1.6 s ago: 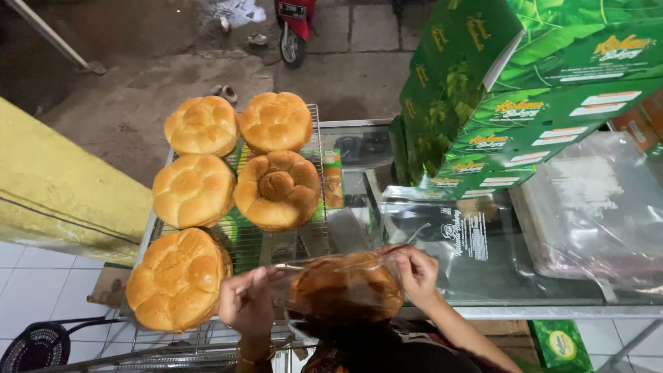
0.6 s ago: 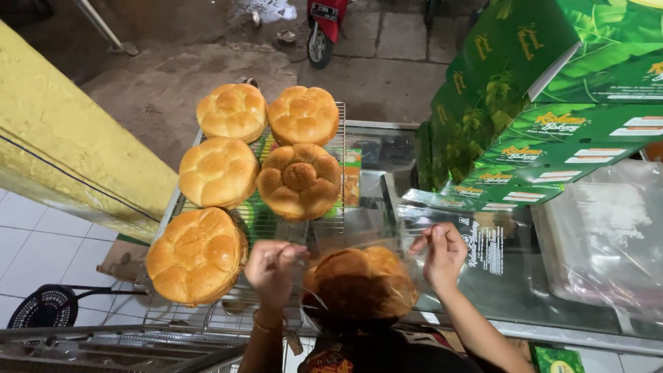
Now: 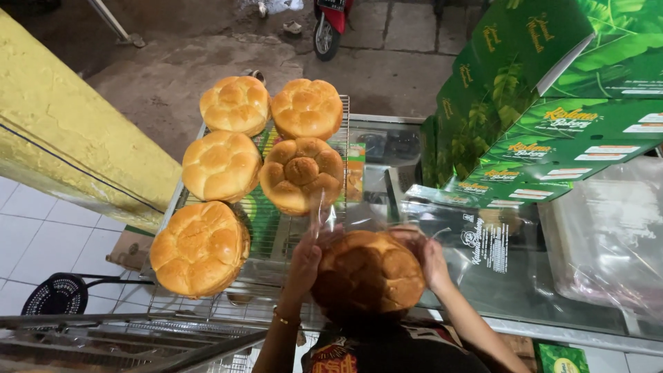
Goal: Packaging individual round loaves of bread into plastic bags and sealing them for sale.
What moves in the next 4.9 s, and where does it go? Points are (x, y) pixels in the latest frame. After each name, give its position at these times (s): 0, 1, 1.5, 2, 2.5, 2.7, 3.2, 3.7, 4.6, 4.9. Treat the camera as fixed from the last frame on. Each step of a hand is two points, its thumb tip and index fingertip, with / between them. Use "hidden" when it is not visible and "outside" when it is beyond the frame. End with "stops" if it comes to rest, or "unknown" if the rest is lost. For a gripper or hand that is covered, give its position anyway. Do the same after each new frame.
round golden bread loaf: (367, 276) (377, 288) (375, 286) (370, 269) (368, 259) (368, 257) (365, 254) (368, 254) (380, 273) (390, 240)
clear printed plastic bag: (365, 260) (375, 273) (373, 275) (371, 259) (368, 251) (368, 252) (365, 250) (368, 250) (378, 270) (389, 240)
left hand: (318, 247)/(321, 215) (330, 261)/(339, 246) (305, 243)/(333, 230) (320, 228)/(332, 216) (315, 208)/(332, 202) (319, 214)/(332, 210) (318, 208)/(328, 207) (330, 218)/(325, 196) (343, 254)/(339, 239) (283, 248)/(288, 232)
right hand: (433, 241)/(398, 236) (424, 274)/(413, 266) (434, 261)/(414, 250) (428, 234)/(421, 227) (420, 223)/(410, 216) (424, 221)/(420, 220) (423, 208)/(422, 221) (410, 223)/(417, 217) (400, 278)/(375, 241) (418, 259)/(400, 212)

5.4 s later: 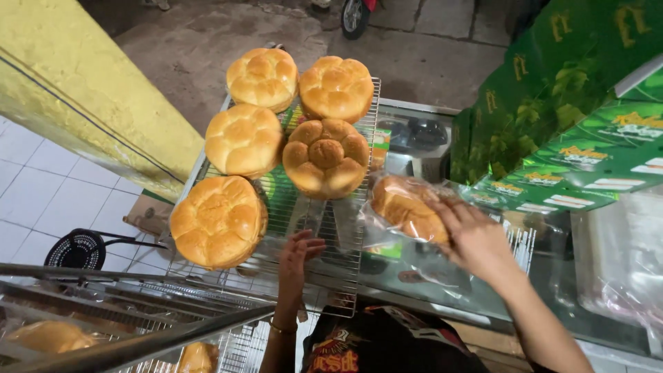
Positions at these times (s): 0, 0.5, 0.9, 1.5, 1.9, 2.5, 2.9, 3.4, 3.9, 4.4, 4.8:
round golden bread loaf: (412, 210) (404, 224) (403, 222) (413, 207) stops
clear printed plastic bag: (410, 211) (405, 221) (406, 220) (416, 205) (414, 197) (414, 203) stops
clear printed plastic bag: (510, 247) (510, 247) (506, 235) (555, 247) (557, 261) (618, 288) (567, 314) (511, 324) (504, 348) (511, 358) (522, 357)
left hand: (301, 241)/(311, 232) (398, 282)/(388, 235) (398, 272)/(404, 239) (417, 254)/(418, 226) (418, 246)/(406, 216) (478, 271)/(478, 243) (472, 290)/(457, 293) (412, 302)/(417, 296) (414, 331)/(401, 306) (437, 362)/(449, 355) (385, 328)/(398, 312)
right hand: (443, 246)/(429, 197) (467, 258)/(475, 229) (492, 260)/(496, 242) (541, 277)/(548, 258) (605, 267)/(583, 247) (561, 307)/(553, 275) (523, 333)/(522, 288) (503, 260)/(496, 261) (450, 289)/(438, 284) (450, 286)/(452, 282) (480, 338)/(476, 304)

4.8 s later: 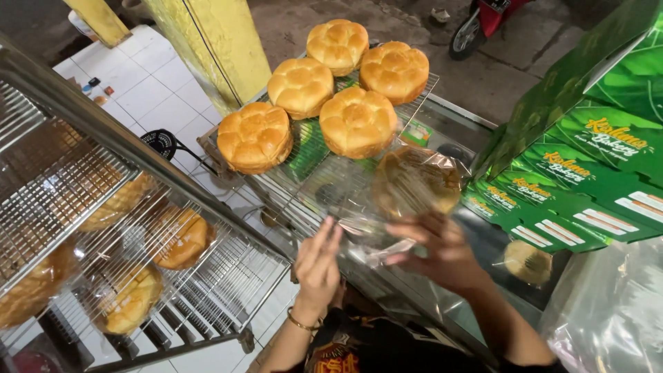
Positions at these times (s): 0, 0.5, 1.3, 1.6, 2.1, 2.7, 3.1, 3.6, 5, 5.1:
round golden bread loaf: (358, 122) (358, 122) (358, 122) (359, 117) (338, 119) (354, 113) (483, 186) (462, 252) (410, 239) (409, 240)
clear printed plastic bag: (375, 216) (319, 205) (311, 209) (311, 198) (300, 186) (310, 187) (321, 148) (382, 125) (365, 146) (361, 145)
left hand: (328, 244)/(341, 232) (320, 266)/(315, 245) (300, 237)/(303, 216) (284, 210)/(296, 200) (268, 209)/(281, 191) (275, 188)/(282, 166) (306, 140)/(303, 108) (353, 162)/(349, 158) (350, 194)/(365, 168) (348, 198)/(362, 170)
right hand: (389, 264)/(391, 226) (339, 242)/(331, 217) (361, 158)/(348, 144) (379, 106)/(398, 116) (362, 102)/(363, 105) (384, 126)/(379, 105) (504, 194)/(487, 161) (531, 244)/(508, 210) (462, 256)/(439, 231) (461, 258)/(438, 233)

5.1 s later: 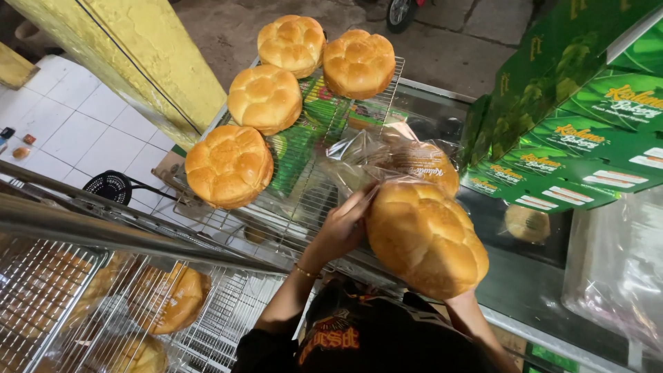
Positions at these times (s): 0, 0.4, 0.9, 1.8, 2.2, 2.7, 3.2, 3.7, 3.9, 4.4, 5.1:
round golden bread loaf: (427, 238) (423, 237) (419, 232) (415, 219) (398, 199) (375, 212) (379, 222) (377, 230) (383, 224) (356, 237) (367, 220)
clear printed plastic bag: (367, 161) (368, 174) (361, 177) (361, 186) (368, 188) (362, 199) (380, 215) (383, 224) (390, 226) (361, 223) (378, 210)
left hand: (365, 220)/(377, 188) (366, 234)/(371, 200) (363, 241)/(373, 201) (387, 258)/(403, 227) (392, 244)/(409, 229) (348, 239)/(360, 200) (313, 249)/(318, 201) (308, 246)/(315, 199) (289, 268)/(258, 243) (278, 210)/(264, 179) (358, 192)/(373, 182)
right hand: (486, 246)/(454, 225) (477, 245)/(453, 226) (476, 243)/(459, 228) (463, 228)/(435, 212) (433, 227)/(414, 211) (433, 199)/(428, 191) (462, 196)/(459, 202) (473, 202)/(475, 207) (538, 250)/(529, 241) (439, 199)/(440, 207) (409, 190)/(411, 184)

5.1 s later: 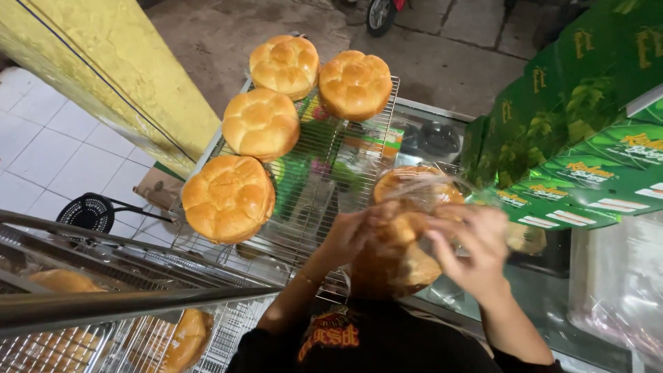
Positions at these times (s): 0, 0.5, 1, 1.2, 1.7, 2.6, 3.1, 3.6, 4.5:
round golden bread loaf: (395, 257) (406, 259) (411, 254) (414, 250) (398, 242) (360, 243) (367, 245) (382, 240) (383, 237)
clear printed plastic bag: (399, 240) (406, 248) (411, 245) (415, 242) (406, 233) (362, 232) (367, 237) (383, 226) (385, 229)
left hand: (374, 219)/(387, 206) (401, 221)/(411, 194) (401, 221)/(414, 188) (404, 220)/(420, 185) (362, 202)/(372, 186) (312, 207)/(305, 185) (317, 212)/(318, 206) (330, 193)/(344, 176) (329, 192)/(340, 187)
right hand: (436, 224)/(439, 219) (422, 210)/(425, 196) (423, 200)/(429, 194) (424, 193)/(444, 198) (543, 176)/(538, 166) (419, 216)/(411, 193) (419, 220)/(410, 212) (450, 209)/(433, 202) (452, 219)/(446, 213)

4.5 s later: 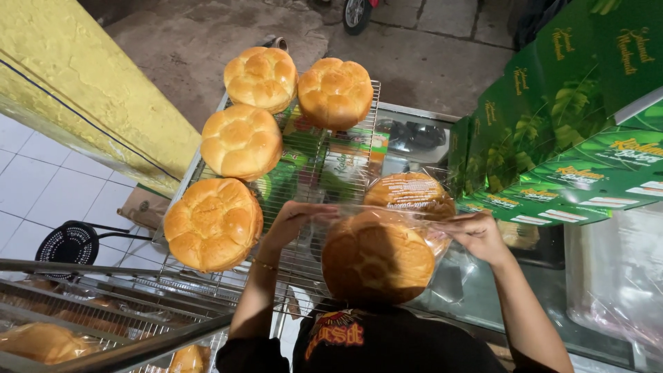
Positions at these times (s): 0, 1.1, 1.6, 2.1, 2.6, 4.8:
round golden bread loaf: (377, 258) (375, 259) (389, 273) (382, 260) (400, 158) (410, 157)
clear printed plastic bag: (379, 249) (377, 252) (387, 269) (380, 260) (396, 160) (408, 162)
left hand: (318, 215)/(329, 209) (328, 218)/(324, 205) (343, 248)/(353, 242) (316, 287)/(285, 231) (303, 261)/(297, 236) (356, 249)/(374, 253)
right hand: (446, 232)/(439, 228) (422, 234)/(438, 200) (417, 274)/(422, 238) (406, 288)/(387, 237) (399, 180)/(396, 144) unknown

